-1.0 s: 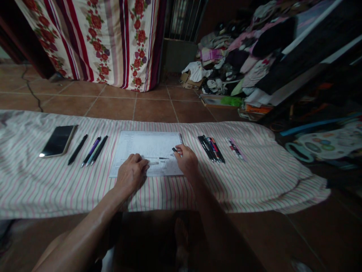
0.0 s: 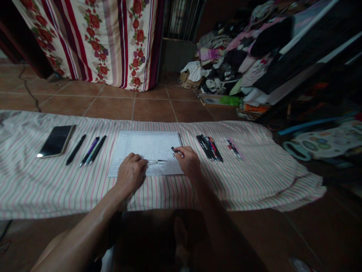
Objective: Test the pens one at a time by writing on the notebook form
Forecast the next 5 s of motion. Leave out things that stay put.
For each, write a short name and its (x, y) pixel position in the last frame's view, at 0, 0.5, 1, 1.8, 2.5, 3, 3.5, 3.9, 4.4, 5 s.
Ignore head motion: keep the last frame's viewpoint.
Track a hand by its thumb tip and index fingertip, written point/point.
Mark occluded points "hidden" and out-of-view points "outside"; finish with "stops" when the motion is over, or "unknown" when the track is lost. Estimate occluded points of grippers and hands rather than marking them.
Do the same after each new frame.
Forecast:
clear pen barrel: (150, 162) (150, 162) (151, 163) (148, 161) (145, 160) (148, 161) (150, 163) (147, 161) (138, 157) (137, 156)
left hand: (146, 166)/(148, 165) (147, 165)/(148, 165) (150, 166)/(151, 163) (143, 164)/(143, 164) (141, 164)/(141, 164) (143, 165)/(142, 165) (146, 166)/(145, 167) (144, 165)/(144, 166) (133, 160)/(133, 159) (132, 160)/(132, 159)
right hand: (177, 153)/(173, 151) (170, 160)/(168, 160) (160, 163)/(157, 159) (163, 161)/(162, 160) (162, 163)/(160, 165) (163, 163)/(161, 165) (164, 164)/(161, 164) (168, 159)/(165, 159) (162, 158)/(159, 159) (160, 159)/(159, 160)

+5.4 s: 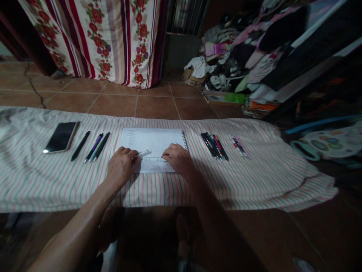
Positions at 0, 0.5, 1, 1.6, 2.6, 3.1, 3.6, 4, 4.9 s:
clear pen barrel: (142, 153) (142, 153) (144, 152) (149, 149) (152, 151) stops
pen ink refill: (157, 157) (161, 145) (175, 139) (178, 142) (174, 145) (178, 143) (175, 144) stops
left hand: (138, 157)/(138, 157) (138, 157)/(137, 157) (141, 156)/(141, 156) (147, 153)/(149, 149) (149, 156)/(152, 153) stops
right hand: (164, 156)/(163, 158) (167, 150)/(166, 148) (184, 135)/(177, 134) (189, 135)/(182, 137) (182, 138)/(176, 140) (189, 136)/(182, 137) (185, 137)/(179, 137) (183, 137)/(177, 138) (182, 138)/(176, 139)

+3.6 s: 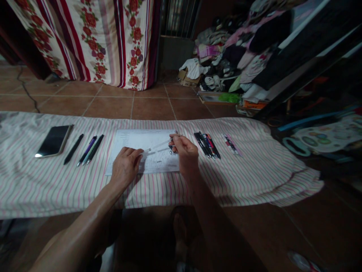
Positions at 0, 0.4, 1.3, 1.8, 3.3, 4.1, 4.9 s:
pen ink refill: (164, 144) (163, 144) (162, 145) (162, 145) (162, 145) (155, 148) (149, 150)
right hand: (175, 136)/(170, 137) (173, 137)/(168, 138) (172, 138)/(167, 139) (170, 139)/(168, 137) (170, 139)/(172, 138) (160, 145)/(160, 142) (154, 148)/(152, 144)

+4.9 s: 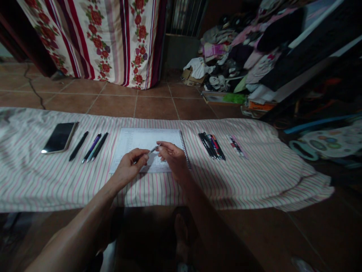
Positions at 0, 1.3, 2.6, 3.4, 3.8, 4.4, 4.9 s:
right hand: (159, 147)/(156, 144) (163, 155)/(162, 154) (166, 147)/(163, 144) (164, 147)/(161, 145) (163, 148)/(160, 146) (160, 151)/(157, 148) (161, 150)/(157, 148)

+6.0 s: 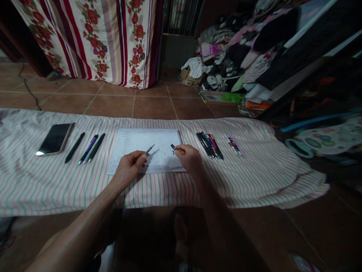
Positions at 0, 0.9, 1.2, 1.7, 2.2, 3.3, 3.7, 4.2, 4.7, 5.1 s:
clear pen barrel: (144, 154) (144, 154) (144, 154) (145, 154) (147, 157) (153, 159) (153, 159) (152, 159) (149, 157) (148, 157)
pen ink refill: (149, 149) (149, 149) (149, 149) (151, 150) (153, 152) (158, 155) (158, 155) (158, 155) (154, 153) (153, 153)
small metal pen tip: (173, 153) (172, 153) (172, 153) hidden hidden (164, 152) (164, 152) (166, 151) (165, 155) (164, 158)
right hand: (177, 151)/(174, 150) (172, 155)/(171, 153) (173, 155)/(170, 151) (175, 155)/(170, 153) (172, 151)/(170, 149) (166, 152)/(163, 149) (165, 152)/(163, 150) (167, 150)/(165, 149) (168, 158)/(167, 156) (162, 160)/(162, 157)

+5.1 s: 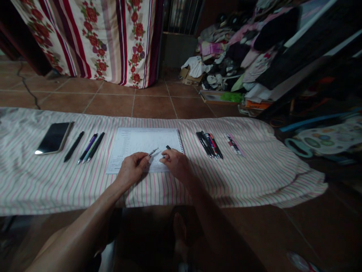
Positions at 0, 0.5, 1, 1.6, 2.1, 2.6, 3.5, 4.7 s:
black pen grip section: (168, 147) (168, 147) (169, 147) (168, 142) (168, 143) (168, 143) (162, 147) (159, 149)
right hand: (162, 159)/(162, 156) (169, 150)/(170, 150) (170, 150)/(169, 147) (171, 142)/(172, 136) (169, 143)/(170, 133) (170, 141)/(171, 134) (162, 146)/(163, 139) (160, 149)/(160, 141)

